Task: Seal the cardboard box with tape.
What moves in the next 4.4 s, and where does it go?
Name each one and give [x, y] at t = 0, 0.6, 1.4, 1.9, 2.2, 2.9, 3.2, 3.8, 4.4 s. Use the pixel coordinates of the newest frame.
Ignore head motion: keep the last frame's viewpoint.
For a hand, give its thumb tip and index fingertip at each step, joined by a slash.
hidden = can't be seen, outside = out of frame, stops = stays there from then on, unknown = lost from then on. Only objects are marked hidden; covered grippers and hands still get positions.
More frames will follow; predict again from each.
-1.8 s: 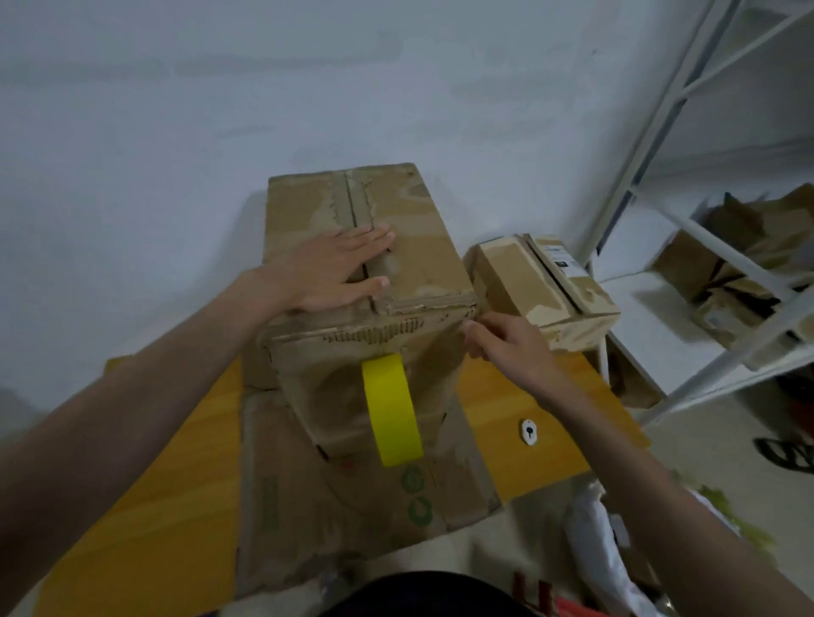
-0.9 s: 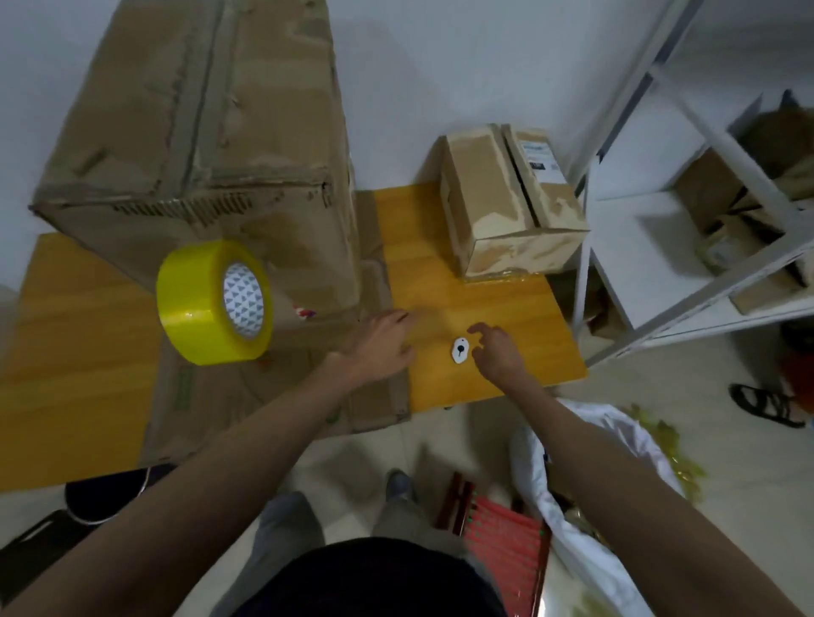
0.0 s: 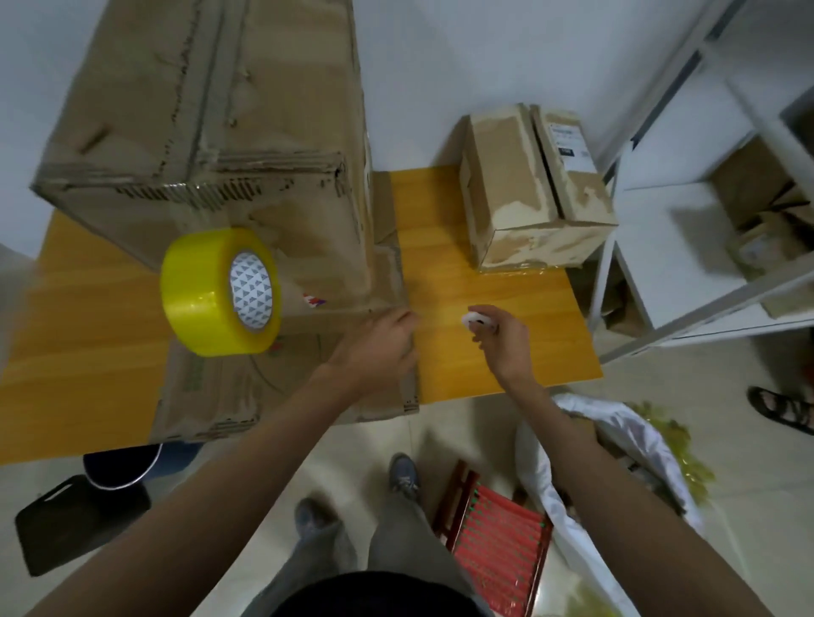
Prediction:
yellow tape roll: [221, 293] [221, 293] [203, 303] [198, 310] [193, 310] [247, 355] [319, 369] [375, 355] [410, 371]
small white box cutter: [478, 321] [357, 202] [187, 202] [189, 213] [198, 215] [370, 285] [440, 349] [448, 366] hidden
left hand: [415, 341]/[420, 320] [230, 277]/[225, 217] [233, 314]/[170, 261] [232, 314]/[169, 268] [230, 308]/[167, 262] [282, 337]/[225, 296] [346, 365]/[300, 320] [396, 365]/[364, 318] [392, 344]/[389, 310]
right hand: [477, 320]/[471, 309] [360, 212]/[334, 187] [192, 218]/[174, 210] [196, 225]/[180, 214] [210, 223]/[189, 216] [372, 292]/[355, 282] [441, 345]/[445, 342] [457, 361]/[460, 352] [407, 383]/[403, 383]

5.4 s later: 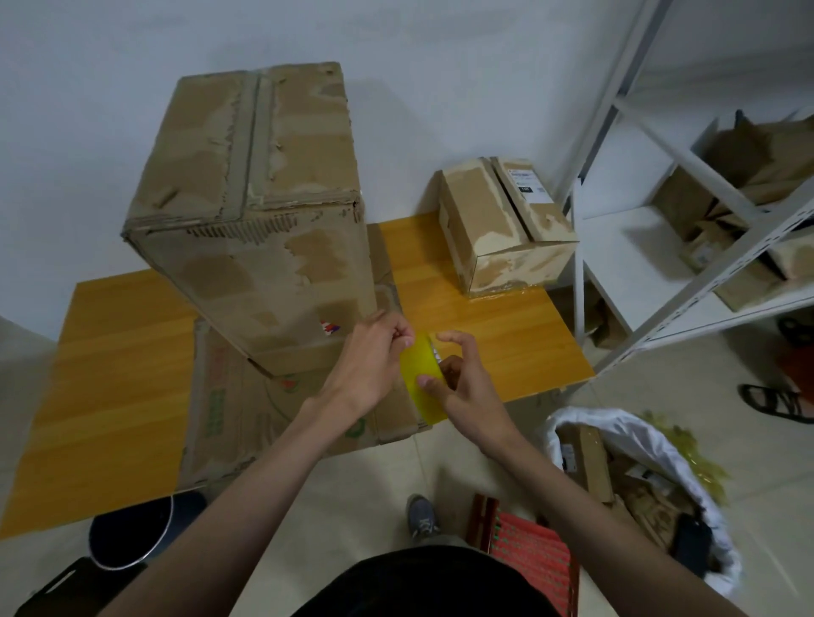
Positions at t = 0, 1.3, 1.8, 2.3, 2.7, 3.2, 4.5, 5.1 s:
yellow tape roll: [424, 378] [498, 361] [510, 362] stops
left hand: [403, 337]/[410, 342] [414, 351]/[409, 322] [375, 352]/[369, 319] [256, 235]/[251, 216] [244, 213]/[247, 194] [252, 240]/[242, 192] [255, 75]/[260, 59] [263, 65]/[262, 84]
right hand: [419, 374]/[437, 337] [493, 360]/[494, 343] [479, 349]/[480, 337] [335, 201]/[323, 189] [251, 207]/[246, 203] [263, 235]/[253, 204] [263, 72]/[263, 61] [268, 61]/[277, 76]

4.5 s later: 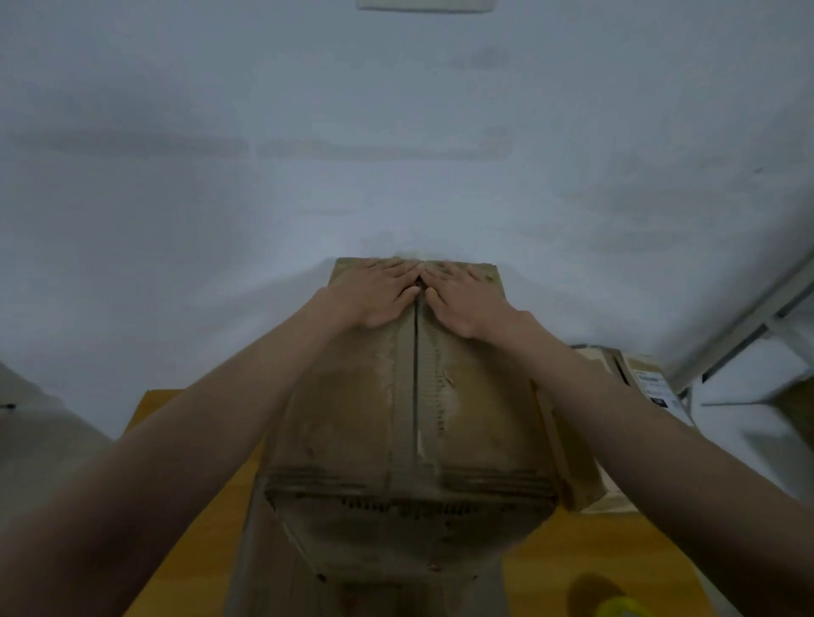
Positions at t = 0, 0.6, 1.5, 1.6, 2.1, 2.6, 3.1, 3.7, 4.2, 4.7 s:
yellow tape roll: [619, 608] [619, 608] [619, 608] [619, 608] [619, 608] outside [610, 612] [643, 548] [612, 552] [579, 514]
left hand: [416, 286]/[419, 262] [420, 266]/[411, 279] [537, 299]/[519, 269] [582, 332]/[565, 291] [731, 565]/[707, 505] outside/[588, 593] outside/[577, 595] outside [659, 585]/[679, 616] [417, 534]/[416, 576]
right hand: [427, 287]/[423, 266] [427, 265]/[428, 273] [575, 285]/[573, 264] [632, 325]/[628, 298] [778, 576]/[773, 527] outside outside outside outside outside

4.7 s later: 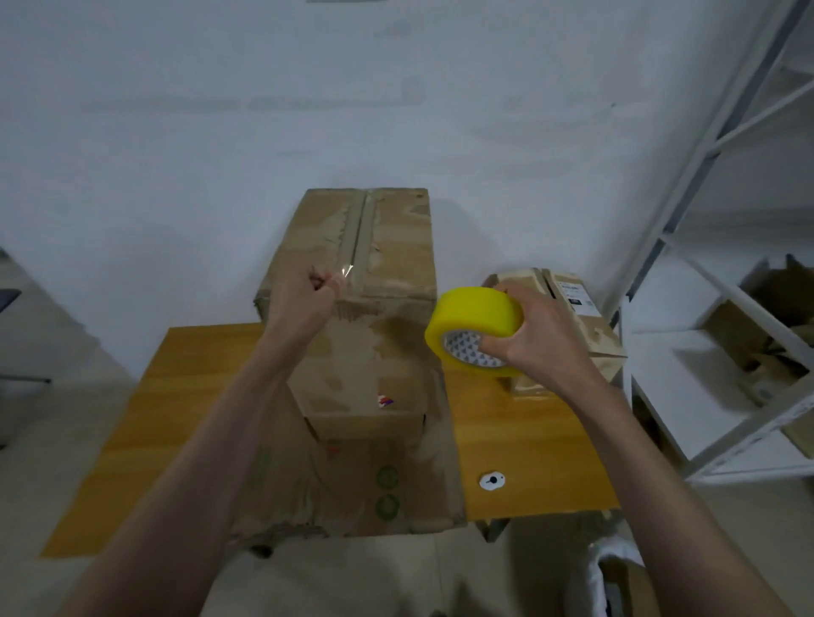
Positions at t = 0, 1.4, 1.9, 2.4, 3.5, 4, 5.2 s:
yellow tape roll: [476, 331] [383, 278] [386, 273] [423, 271] [491, 302] [478, 327] [478, 326]
left hand: [338, 270]/[336, 287] [259, 284]/[222, 268] [310, 324]/[284, 279] [325, 329]/[293, 276] [389, 330]/[362, 272] [391, 335]/[377, 278] [459, 335]/[427, 270]
right hand: [477, 337]/[486, 296] [362, 275]/[349, 232] [392, 276]/[403, 244] [419, 266]/[435, 249] [504, 296]/[501, 263] [495, 328]/[491, 302] [494, 328]/[499, 300]

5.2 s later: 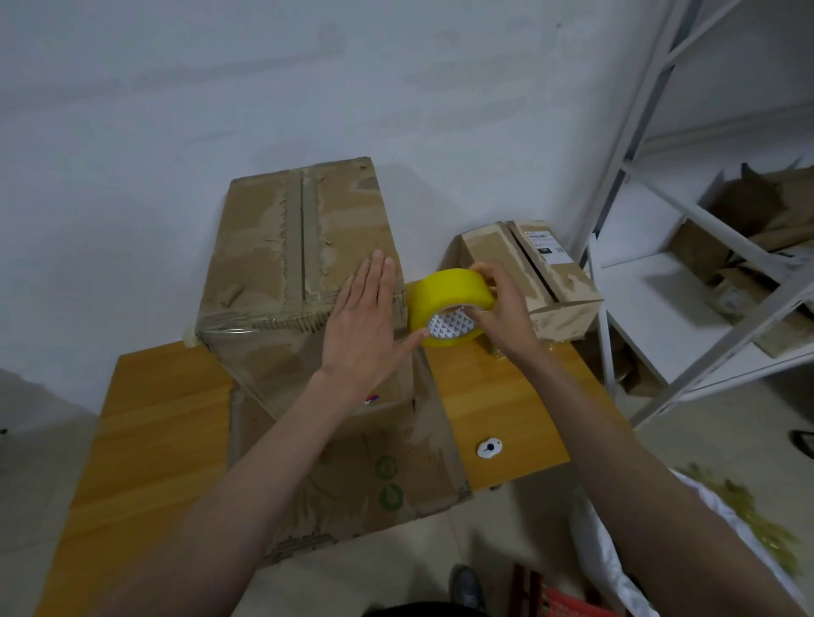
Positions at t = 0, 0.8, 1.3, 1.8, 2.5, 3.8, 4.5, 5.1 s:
yellow tape roll: [450, 307] [453, 307] [453, 307] [453, 307] [452, 303] [448, 299] [447, 297] [477, 294]
small white box cutter: [490, 448] [482, 449] [481, 413] [468, 325] [435, 303] [486, 446] [487, 439] [487, 439]
left hand: [431, 325]/[383, 256] [426, 320]/[386, 257] [431, 327]/[389, 257] [428, 263]/[425, 249] [448, 282]/[468, 283] [444, 275]/[467, 271] [424, 268]/[436, 258] [437, 284]/[418, 282]
right hand: [467, 305]/[469, 274] [495, 448]/[480, 435] [478, 409]/[484, 423] [475, 332]/[467, 316] [426, 294]/[431, 303] [501, 444]/[500, 433] [464, 304]/[461, 267] [495, 294]/[492, 262]

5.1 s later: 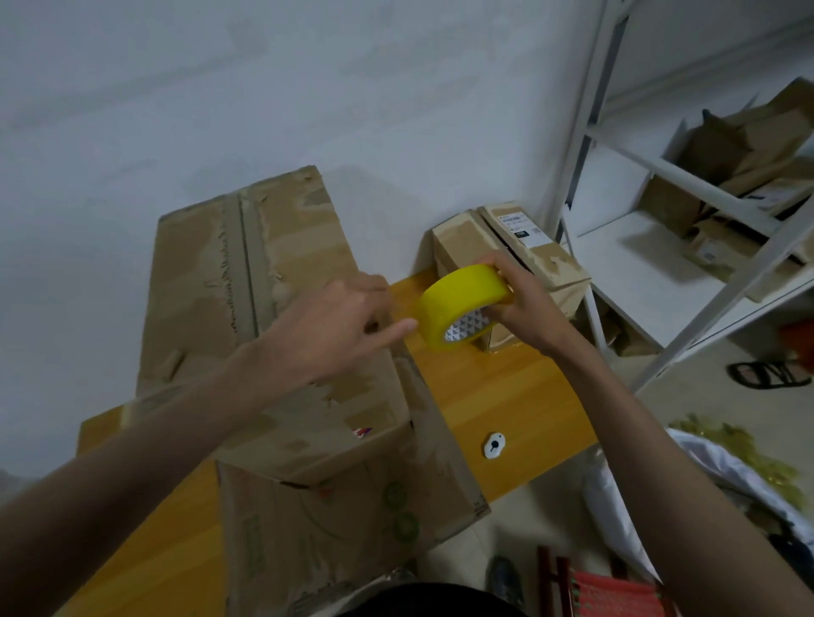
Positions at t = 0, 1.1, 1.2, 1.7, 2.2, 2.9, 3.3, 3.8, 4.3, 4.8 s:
yellow tape roll: [463, 307] [516, 373] [524, 372] [526, 369] [540, 395] [526, 421] stops
left hand: [419, 319]/[396, 312] [474, 334]/[490, 337] [482, 332]/[501, 335] [494, 326]/[500, 336] [484, 397]/[474, 353] [452, 374]/[448, 344] [329, 339]/[330, 302] [340, 351]/[337, 304] [336, 352]/[335, 312] [280, 375]/[273, 343]
right hand: [484, 306]/[475, 271] [506, 359]/[515, 320] [512, 350]/[516, 325] [522, 363]/[534, 361] [542, 410]/[529, 387] [468, 316]/[459, 310] [374, 309]/[384, 299] [384, 323]/[390, 320] [356, 342]/[346, 325] [332, 353]/[345, 333]

